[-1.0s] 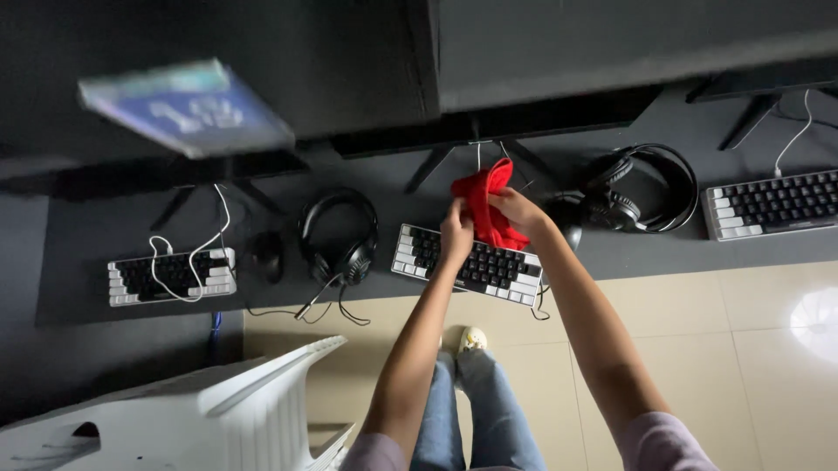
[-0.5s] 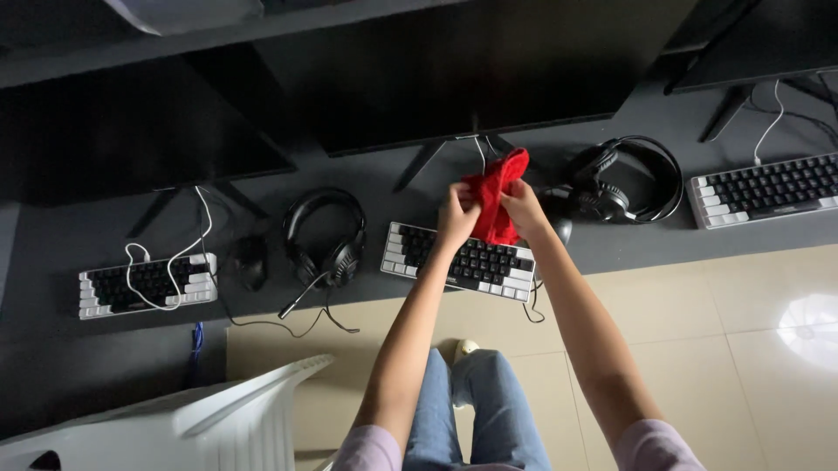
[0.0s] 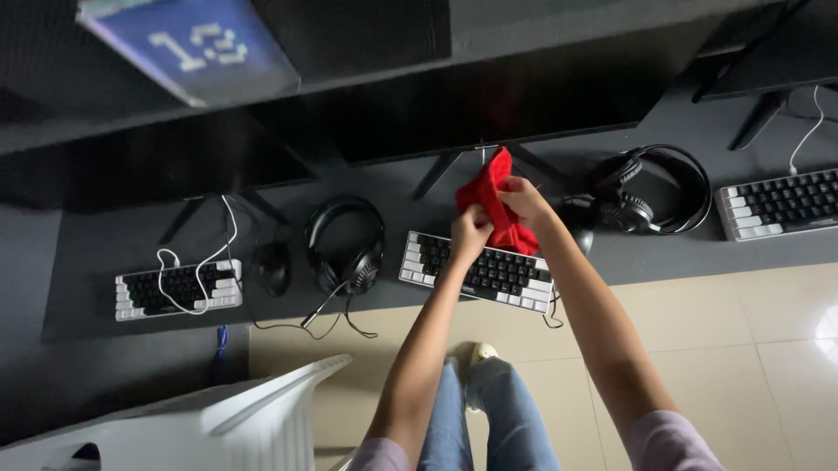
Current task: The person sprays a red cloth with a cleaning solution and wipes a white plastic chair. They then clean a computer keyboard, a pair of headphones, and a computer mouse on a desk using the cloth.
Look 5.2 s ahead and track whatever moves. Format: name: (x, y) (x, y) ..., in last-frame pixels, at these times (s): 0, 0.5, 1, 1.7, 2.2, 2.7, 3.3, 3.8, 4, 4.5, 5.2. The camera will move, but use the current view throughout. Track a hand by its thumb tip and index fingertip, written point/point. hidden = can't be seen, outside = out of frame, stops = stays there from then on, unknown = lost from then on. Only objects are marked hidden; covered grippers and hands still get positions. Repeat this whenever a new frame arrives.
red cloth: (495, 200) (491, 192) (528, 196) (636, 269) (650, 263) (561, 260) (584, 245) (512, 199) (502, 198) (509, 199) (539, 220)
black and white keyboard: (477, 272) (480, 268) (480, 264) (483, 275) (473, 255) (463, 250) stops
left hand: (493, 219)/(487, 212) (491, 224)/(486, 229) (473, 210)/(473, 204) (508, 327)/(538, 256) (498, 288)/(517, 230) (519, 203)/(518, 197) (494, 204)/(501, 201) (511, 215)/(513, 220) (514, 222)/(516, 229) (477, 173)/(476, 171) (496, 173)/(497, 177)
right hand: (495, 191)/(490, 186) (493, 155)/(493, 155) (540, 194)/(539, 181) (656, 260)/(667, 238) (675, 254)/(667, 236) (565, 244)/(554, 236) (588, 239)/(575, 221) (495, 160)/(489, 164) (486, 151)/(480, 156) (502, 168)/(495, 170) (543, 221)/(537, 213)

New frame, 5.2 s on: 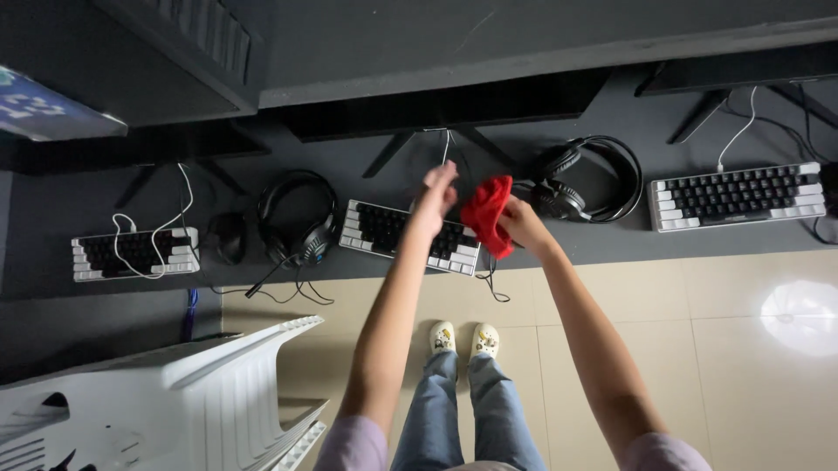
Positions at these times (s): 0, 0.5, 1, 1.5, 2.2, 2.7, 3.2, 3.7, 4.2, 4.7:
red cloth: (487, 213) (491, 209) (504, 210) (520, 200) (527, 207) (508, 243) (524, 258) (527, 250) (525, 256) (528, 276)
black wired mouse: hidden hidden hidden (491, 210) (489, 234) (487, 255) (505, 288) (512, 277) (518, 267) (524, 257)
left hand: (449, 164)/(451, 167) (453, 156)/(457, 154) (491, 176)/(492, 167) (486, 188)/(489, 176) (493, 191)/(501, 178) (492, 174)/(494, 173) (487, 202)/(490, 190) (508, 248)/(524, 239) (515, 254)/(523, 240) (506, 252)/(516, 235)
right hand: (491, 215)/(486, 206) (489, 201)/(484, 185) (506, 202)/(501, 188) (524, 197)/(518, 184) (524, 204)/(520, 203) (511, 245)/(505, 239) (528, 252)/(525, 239) (514, 264)/(516, 252) (532, 238)/(527, 230) (527, 276)/(527, 261)

